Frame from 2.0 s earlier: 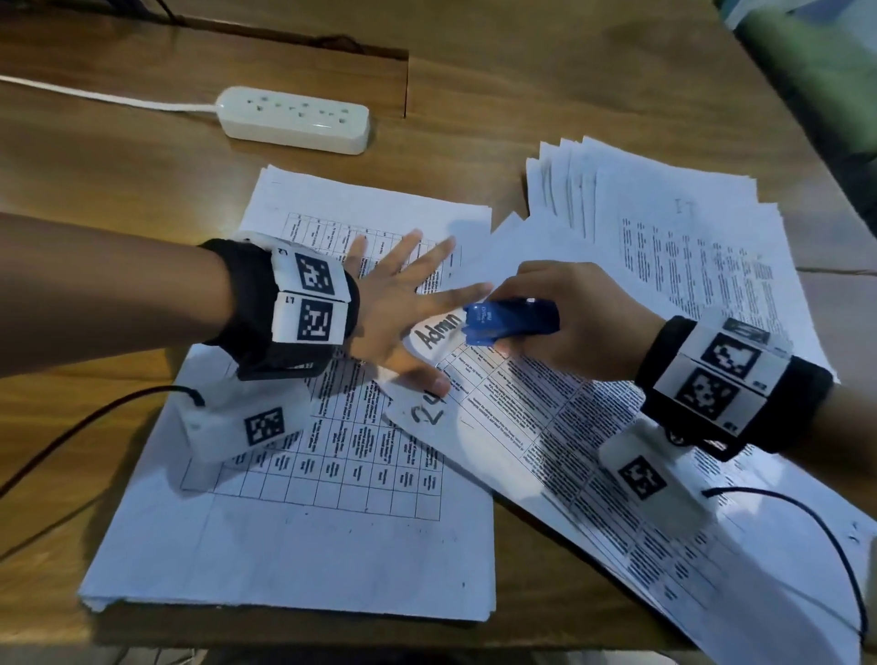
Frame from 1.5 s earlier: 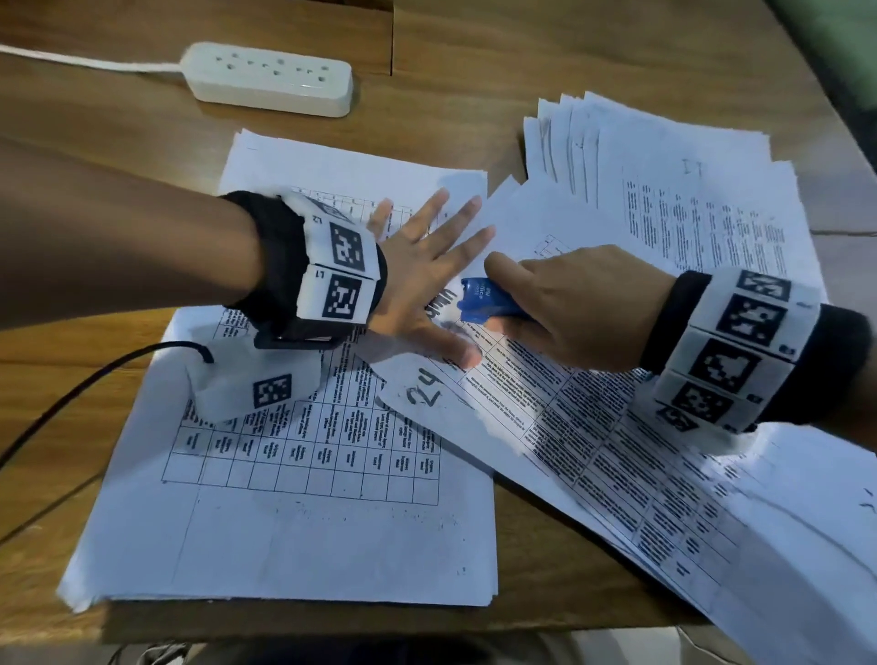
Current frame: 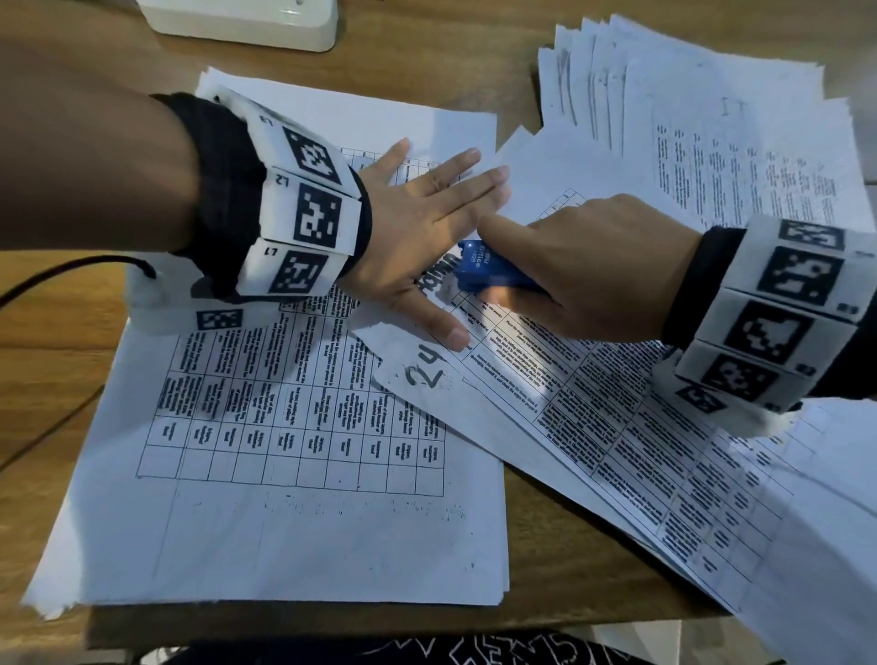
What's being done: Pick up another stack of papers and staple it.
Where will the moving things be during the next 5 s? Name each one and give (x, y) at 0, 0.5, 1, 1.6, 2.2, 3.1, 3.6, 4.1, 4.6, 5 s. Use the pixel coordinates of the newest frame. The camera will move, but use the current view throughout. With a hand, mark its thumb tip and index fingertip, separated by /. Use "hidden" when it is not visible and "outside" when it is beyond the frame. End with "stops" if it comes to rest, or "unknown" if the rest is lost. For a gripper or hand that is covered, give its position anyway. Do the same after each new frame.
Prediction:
blue stapler: (493, 269) (479, 276) (500, 276) (511, 291) (533, 251) (477, 327) (463, 332) (450, 332) (432, 329) (428, 330)
paper packet labeled Admin: (644, 418) (643, 422) (638, 418) (643, 423) (647, 410) (628, 421) (624, 427) (620, 430) stops
left hand: (484, 344)/(503, 179) (479, 349)/(506, 180) (481, 337)/(504, 180) (482, 337)/(507, 178) (506, 328)/(496, 170) (443, 358)/(471, 195) (461, 359)/(476, 192) (463, 343)/(462, 174) (489, 265)/(456, 169) (465, 362)/(476, 191)
right hand: (477, 287)/(493, 241) (522, 270)/(529, 264) (474, 287)/(502, 256) (465, 273)/(523, 282) (513, 266)/(526, 232) (461, 336)/(475, 315) (451, 338)/(464, 310) (444, 338)/(457, 308) (449, 339)/(453, 313) (444, 339)/(444, 310)

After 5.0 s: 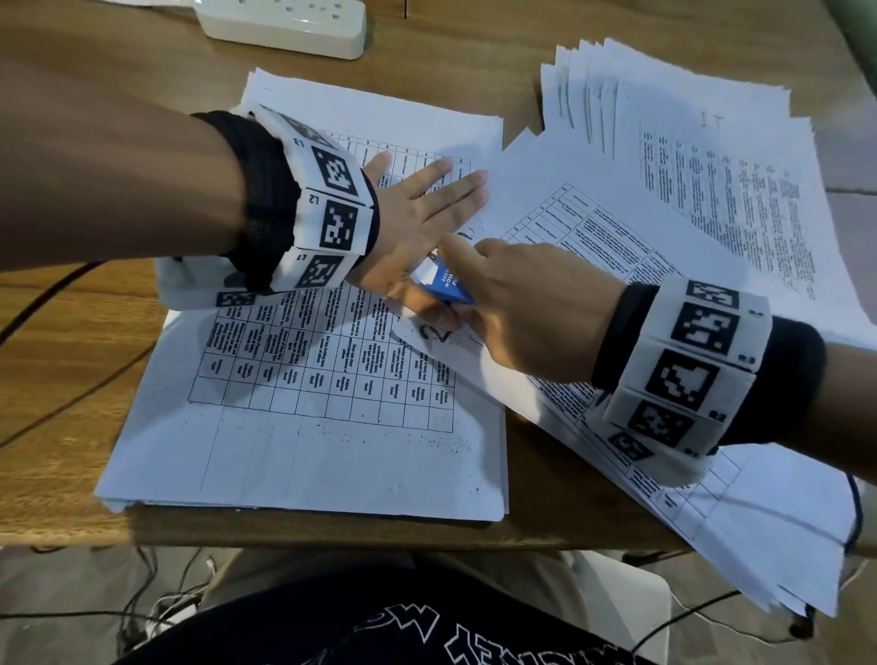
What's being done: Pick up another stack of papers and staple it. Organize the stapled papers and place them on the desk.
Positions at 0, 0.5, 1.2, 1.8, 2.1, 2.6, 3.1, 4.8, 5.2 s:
blue stapler: (445, 281) (479, 290) (480, 317) (600, 179) (621, 185) (641, 210) stops
paper packet labeled Admin: (603, 377) (601, 374) (617, 372) (632, 356) (637, 352) (639, 374) (639, 377) hidden hidden
left hand: (477, 302)/(485, 179) (466, 319)/(484, 182) (474, 306)/(486, 188) (463, 324)/(456, 163) (477, 325)/(434, 249) (444, 297)/(428, 236) (445, 304)/(429, 273) unknown
right hand: (456, 300)/(456, 275) (444, 295)/(482, 282) (444, 274)/(482, 288) (571, 189)/(602, 171) (591, 198)/(639, 176) (477, 241)/(473, 238) (448, 274)/(443, 248) unknown

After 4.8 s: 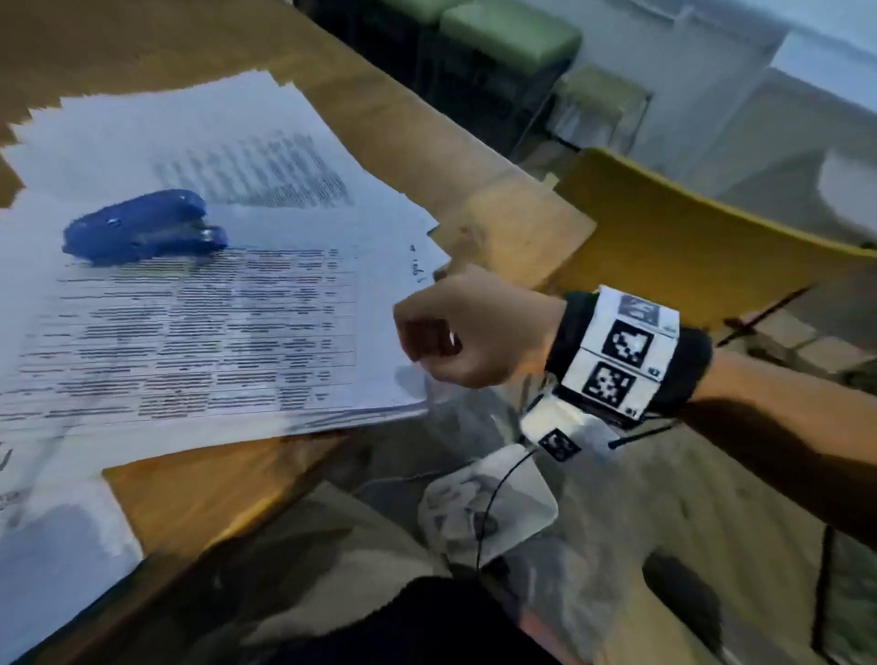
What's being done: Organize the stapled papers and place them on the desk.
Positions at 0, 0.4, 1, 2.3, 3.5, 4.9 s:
blue stapler: (144, 228) (144, 228) (144, 228) (144, 228) (167, 138) hidden
paper packet labeled Admin: hidden hidden hidden hidden (203, 321) outside

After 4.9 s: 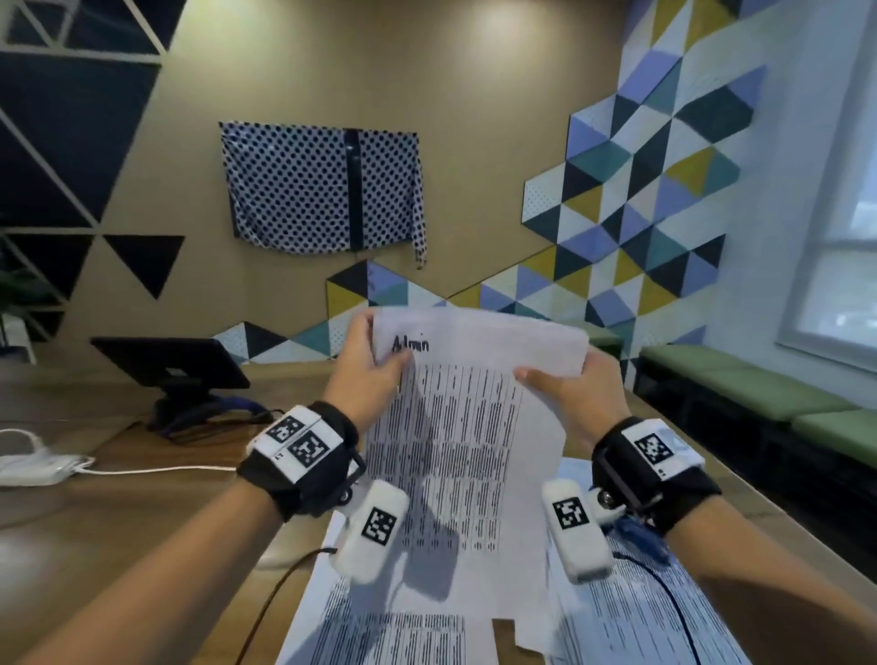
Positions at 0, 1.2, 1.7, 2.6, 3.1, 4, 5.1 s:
blue stapler: (641, 539) (641, 539) (641, 539) (598, 408) (527, 302) (517, 288) (623, 562)
paper packet labeled Admin: (459, 459) (450, 430) (447, 455) (451, 472) (480, 468) (476, 487) (465, 461)
left hand: (406, 345)/(395, 314) (372, 374)/(373, 357) (379, 399)/(385, 373) (393, 417)/(401, 391) (431, 410)/(454, 395) (463, 415)/(496, 401) (414, 397)/(427, 383)
right hand: (518, 370)/(530, 345) (509, 392)/(523, 361) (575, 408)/(570, 395) (581, 411)/(598, 414) (502, 292)/(530, 271) (514, 237)/(515, 255) (596, 573)/(617, 535)

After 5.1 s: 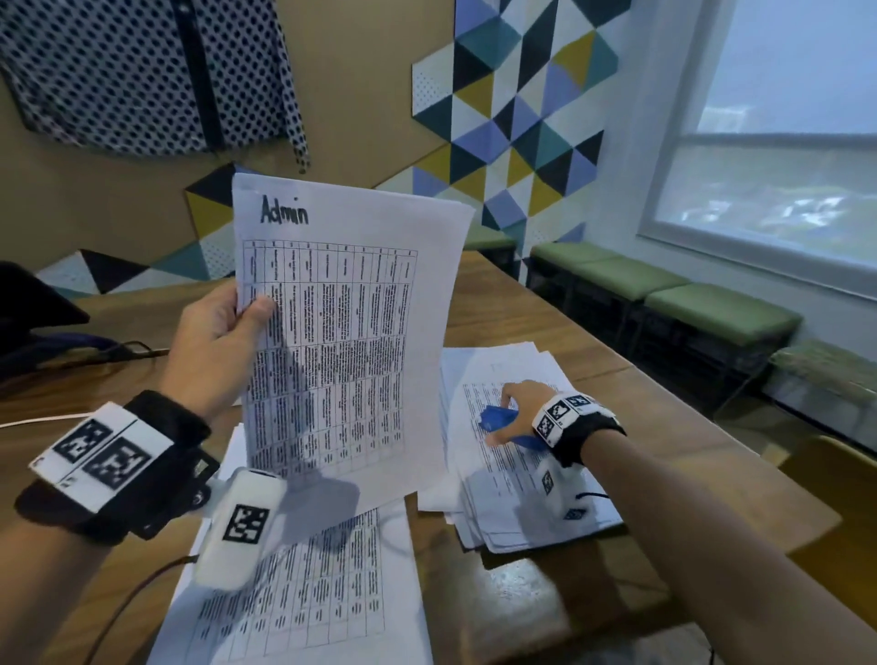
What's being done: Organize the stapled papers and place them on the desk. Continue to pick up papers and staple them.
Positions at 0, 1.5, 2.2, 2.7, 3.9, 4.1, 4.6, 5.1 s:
blue stapler: (504, 424) (518, 421) (501, 419) (518, 382) (402, 462) (386, 480) (362, 485) (363, 496)
paper packet labeled Admin: (340, 354) (288, 549) stops
paper packet labeled IT: (528, 452) (528, 452) (528, 452) (519, 413) (457, 522) (455, 533) (423, 521) (428, 527)
left hand: (270, 292)/(288, 275) (303, 417)/(287, 393) (450, 402)/(441, 398) (464, 370)/(461, 366) (331, 506)/(328, 467) (322, 558)/(334, 474) (327, 544)/(343, 476) (347, 559)/(347, 463)
right hand: (485, 438)/(503, 405) (430, 449)/(446, 445) (498, 439)/(503, 409) (515, 390)/(513, 377) (407, 476)/(399, 465) (392, 496)/(380, 486) (365, 504)/(350, 491) (371, 513)/(356, 501)

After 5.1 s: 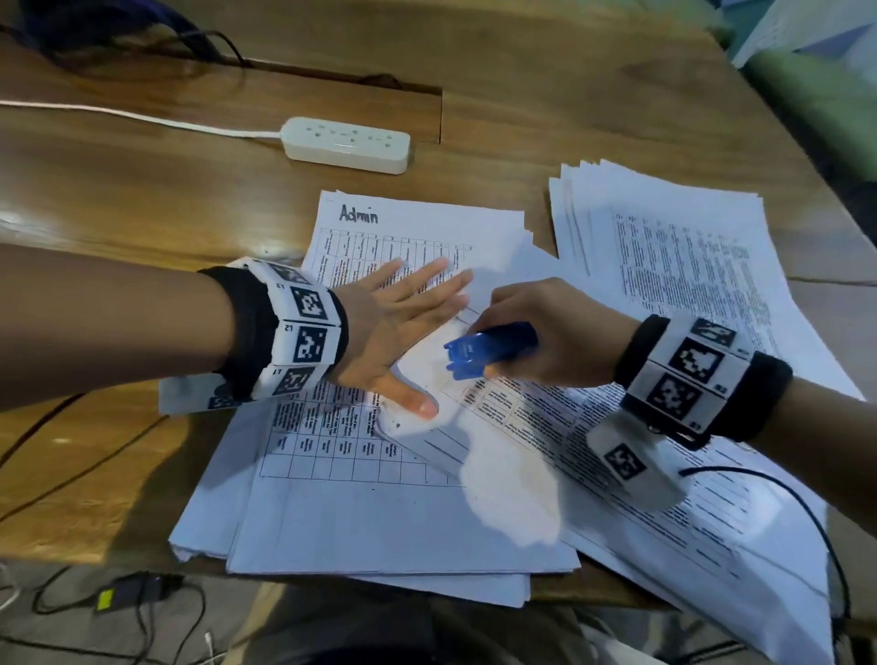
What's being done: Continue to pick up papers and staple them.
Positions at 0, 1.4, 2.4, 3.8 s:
blue stapler: (491, 351) (480, 336) (465, 347) (505, 328)
paper packet labeled IT: (610, 459) (584, 439) (584, 452) (605, 452)
right hand: (486, 366)/(469, 343) (470, 358)/(444, 326) (447, 354)/(476, 331) (482, 339)/(511, 316)

